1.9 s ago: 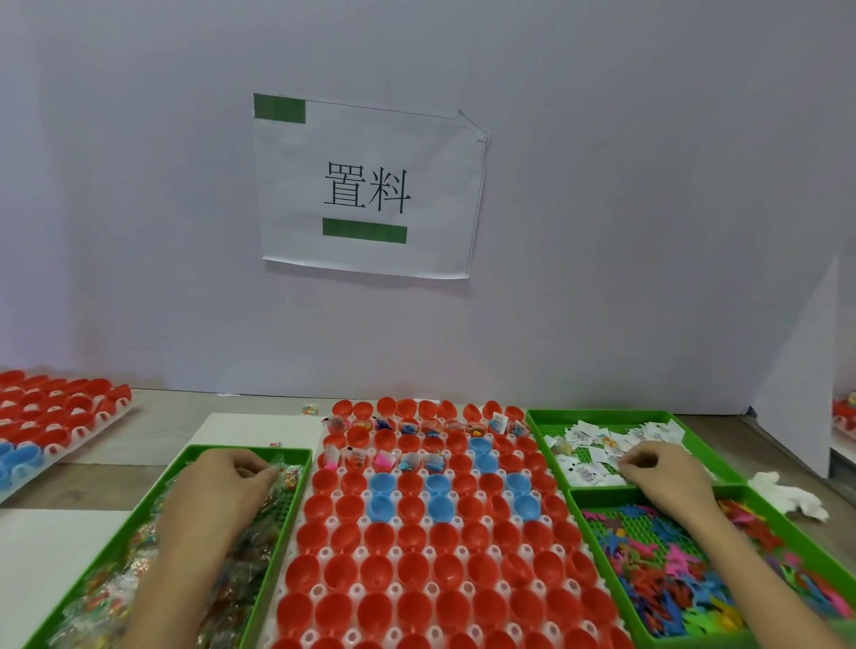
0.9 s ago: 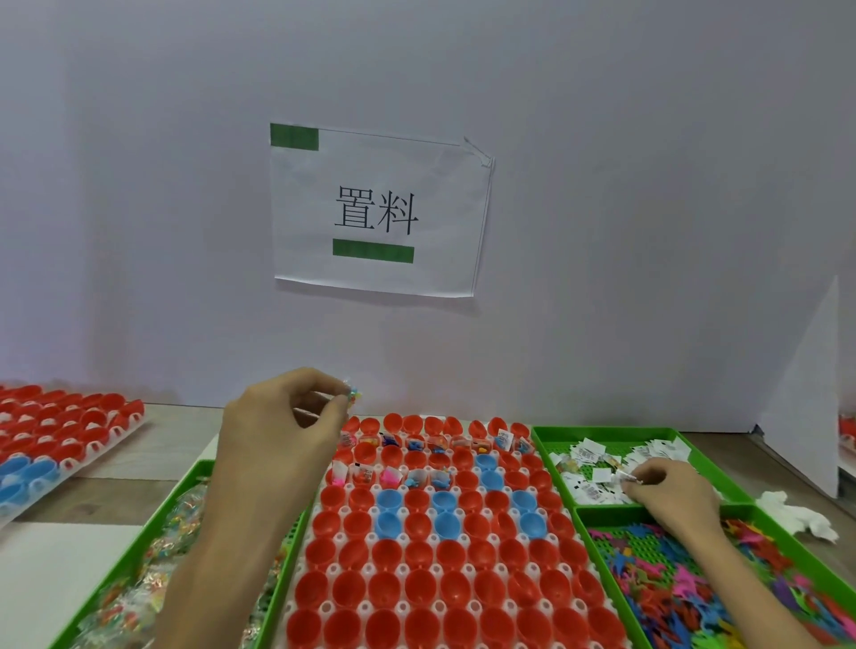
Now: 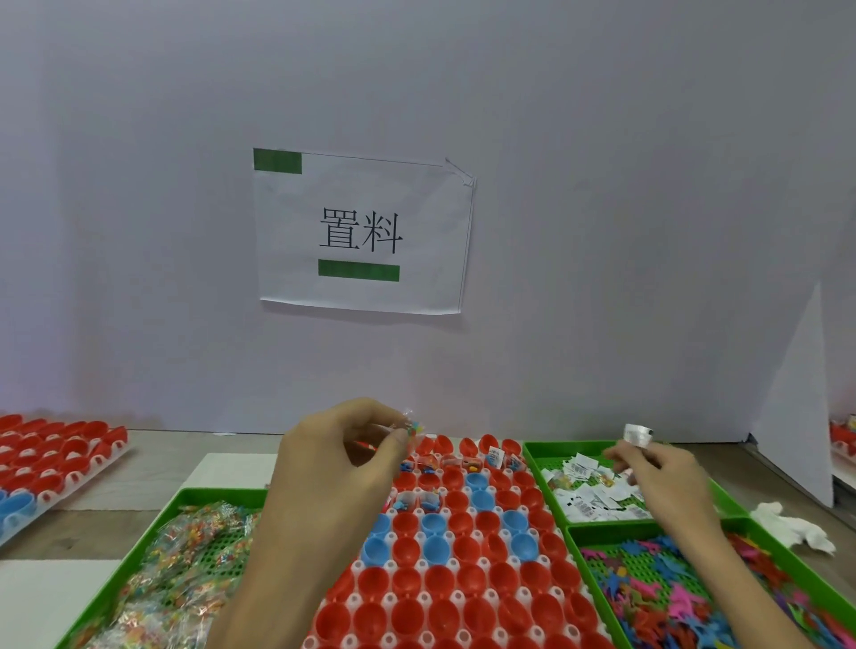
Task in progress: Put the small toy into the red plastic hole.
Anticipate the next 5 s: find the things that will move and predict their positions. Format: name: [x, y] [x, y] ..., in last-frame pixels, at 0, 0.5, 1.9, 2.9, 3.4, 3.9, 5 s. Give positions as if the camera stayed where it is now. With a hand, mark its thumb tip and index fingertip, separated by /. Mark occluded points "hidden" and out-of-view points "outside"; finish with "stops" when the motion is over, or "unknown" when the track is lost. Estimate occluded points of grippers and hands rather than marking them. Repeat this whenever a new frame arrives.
clear candy packet: [411, 427] [458, 440] hidden hidden hidden hidden hidden
small white printed packet: [638, 435] [487, 458] [494, 475] [487, 473] [505, 488] [506, 470] [502, 467]
small blue plastic toy: hidden hidden hidden hidden [529, 493] [506, 494] [513, 453]
left hand: [411, 431]/[418, 433] [450, 442]/[462, 442] [493, 470]/[497, 433] [485, 469]/[496, 462] [510, 481]/[519, 474] [513, 479]/[519, 467] [512, 465]/[521, 439]
right hand: [617, 443]/[602, 458] [466, 477]/[470, 526] [532, 502]/[530, 505] [594, 514]/[592, 520] [533, 474]/[516, 465] [504, 477]/[508, 467] [513, 469]/[492, 431]

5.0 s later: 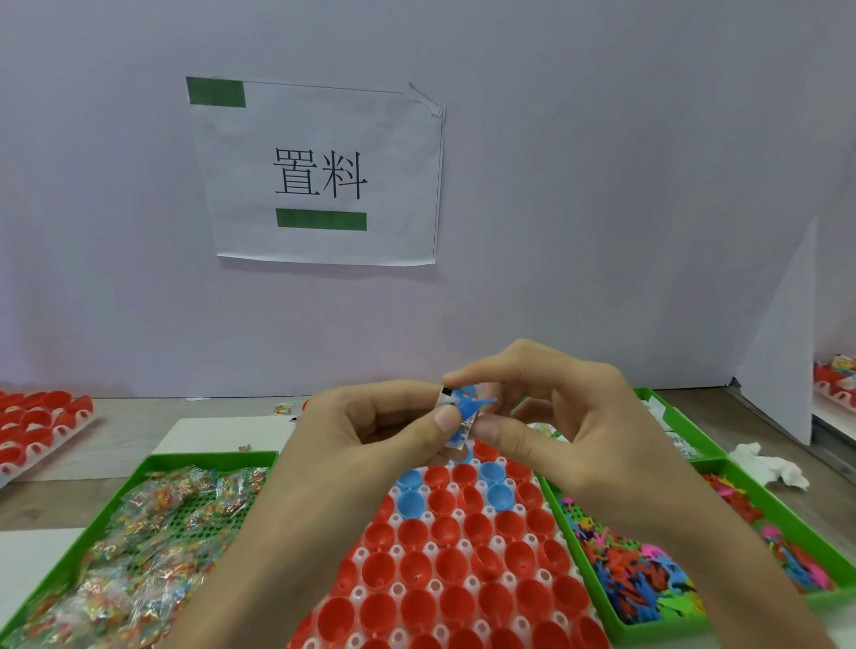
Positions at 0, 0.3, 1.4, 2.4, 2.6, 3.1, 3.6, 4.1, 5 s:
small white printed packet: [456, 420] [452, 414] [421, 394] [456, 479] [449, 476] [478, 442] [477, 443] [437, 397] [436, 452]
small blue plastic toy: [469, 404] [471, 407] [484, 620] [488, 604] [488, 584] [479, 432] [488, 439] [438, 407] hidden
left hand: [462, 417]/[477, 389] [458, 423]/[480, 391] [407, 397]/[418, 387] [449, 468]/[460, 475] [441, 466]/[453, 469] [474, 433]/[491, 418] [470, 430]/[499, 419] [442, 419]/[425, 351] [213, 423]/[215, 415]
right hand: [471, 422]/[447, 382] [468, 427]/[450, 391] [508, 439]/[513, 439] [483, 595]/[484, 584] [481, 566]/[485, 561] [491, 424]/[467, 408] [500, 435]/[483, 416] [425, 419]/[425, 385] [422, 452]/[419, 447]

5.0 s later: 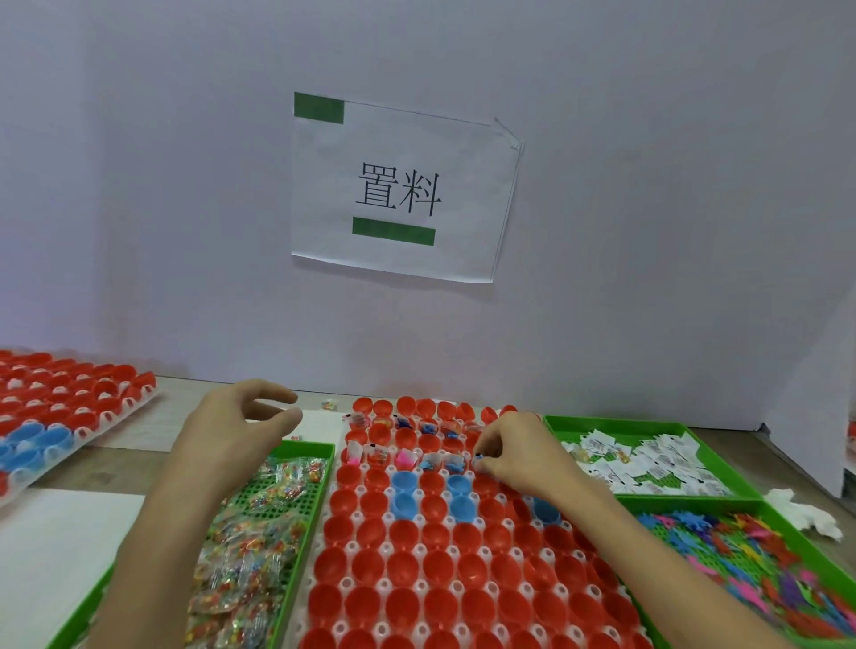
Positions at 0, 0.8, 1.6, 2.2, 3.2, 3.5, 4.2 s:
clear candy packet: hidden hidden hidden hidden [401, 413] [539, 420] hidden
small white paper packet: hidden hidden hidden hidden [601, 391] [612, 403] [597, 438]
left hand: [298, 410]/[301, 402] [300, 500]/[306, 479] [289, 500]/[304, 481] [279, 493]/[299, 476] [391, 416]/[402, 418] [523, 413]/[538, 403] [594, 432]/[597, 417]
right hand: [470, 461]/[467, 456] [470, 463]/[466, 451] [619, 445]/[614, 435] [610, 467]/[609, 456] [603, 391]/[598, 374] [613, 409]/[610, 387] [634, 424]/[622, 403]

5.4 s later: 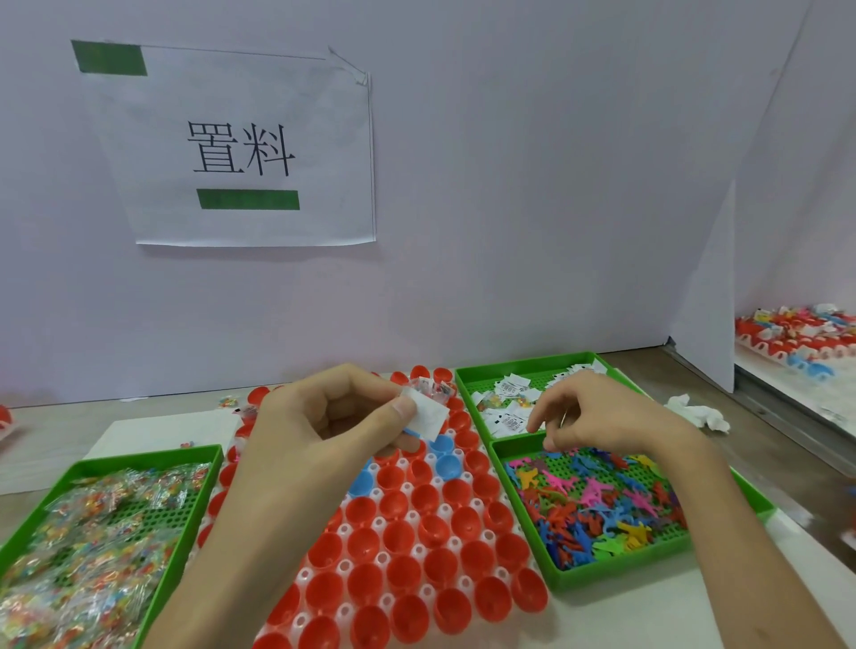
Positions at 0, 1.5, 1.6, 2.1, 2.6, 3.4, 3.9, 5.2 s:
small white paper packet: [424, 413] [415, 374] [417, 371] [408, 359] [407, 371] [396, 370] [371, 361] [425, 427]
small purple plastic toy: hidden [415, 376] [420, 373] [406, 359] [403, 369] [387, 372] [364, 366] hidden
left hand: [411, 406]/[417, 405] [408, 378]/[405, 368] [416, 380]/[412, 369] [388, 384]/[397, 364] [393, 389]/[389, 378] [361, 389]/[366, 388] [327, 393]/[332, 375] [127, 342]/[146, 328]
right hand: [545, 443]/[529, 436] [411, 366]/[417, 350] [413, 363]/[417, 351] [401, 359]/[388, 333] [397, 372]/[386, 349] [366, 383]/[362, 363] [343, 366]/[338, 356] [405, 421]/[397, 422]

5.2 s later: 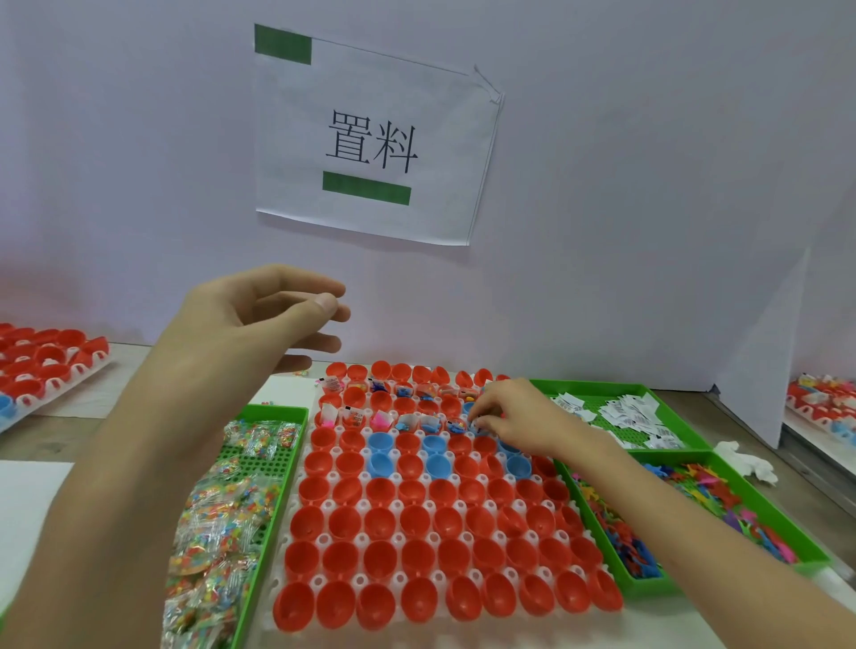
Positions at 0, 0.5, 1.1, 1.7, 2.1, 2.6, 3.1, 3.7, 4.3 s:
clear candy packet: hidden hidden hidden hidden [275, 426] [450, 435] [477, 413] [513, 390] hidden
small white printed packet: hidden hidden hidden hidden hidden [602, 409] [599, 397] [592, 362] [539, 373]
left hand: [326, 298]/[342, 288] [320, 312]/[336, 304] [290, 411]/[295, 403] [265, 485]/[275, 456] [296, 411]/[301, 394] [461, 414]/[476, 392] [480, 386]/[492, 374] [509, 373]/[517, 361] [567, 382]/[531, 346]
right hand: [476, 417]/[466, 418] [473, 416]/[466, 419] [471, 417]/[466, 413] [576, 426]/[576, 420] [596, 425]/[588, 407] [601, 420]/[593, 402] [606, 396]/[613, 372] [591, 367]/[590, 352] [525, 380]/[524, 351]

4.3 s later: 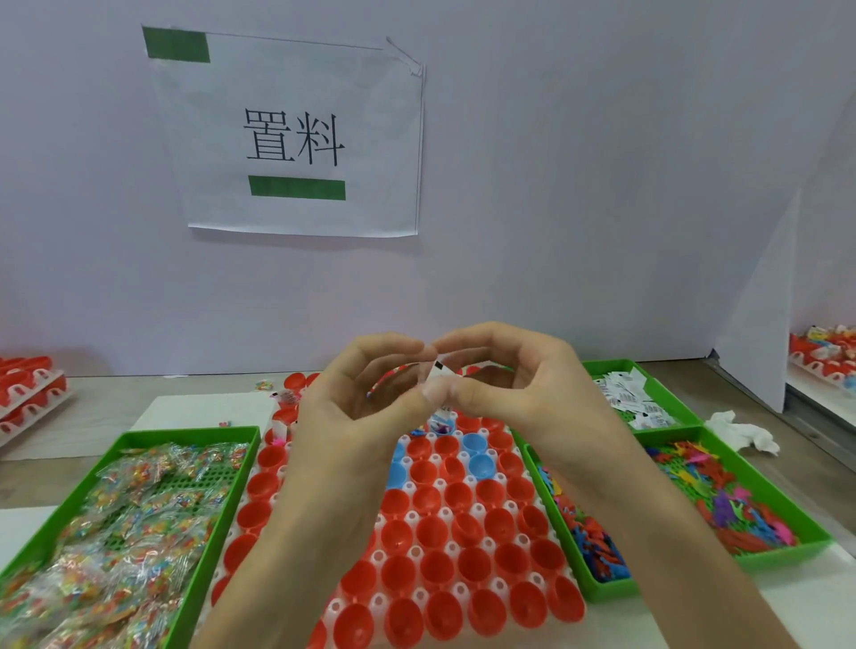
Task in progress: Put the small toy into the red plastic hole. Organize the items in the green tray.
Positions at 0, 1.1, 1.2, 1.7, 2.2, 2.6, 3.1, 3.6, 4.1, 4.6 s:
small white printed packet: [440, 377] [451, 384] [452, 386] [460, 403] [476, 425] [474, 436] [453, 407] [434, 388] [481, 420] [468, 424]
small pink plastic toy: hidden [586, 488] [583, 486] [546, 420] [481, 433] [475, 439] [454, 413] [434, 392] hidden hidden
left hand: [459, 387]/[425, 349] [432, 387]/[451, 382] [434, 391]/[450, 384] [446, 401]/[456, 397] [473, 414]/[489, 418] [470, 429]/[488, 430] [461, 427]/[468, 410] [440, 405]/[429, 392] [278, 349]/[288, 330] [257, 347]/[270, 333]
right hand: [431, 385]/[432, 352] [591, 499]/[581, 487] [591, 495]/[579, 485] [550, 418]/[539, 419] [487, 421]/[478, 393] [480, 428]/[470, 404] [457, 414]/[450, 394] [438, 392]/[442, 385] [482, 412]/[473, 409] [468, 418]/[458, 417]

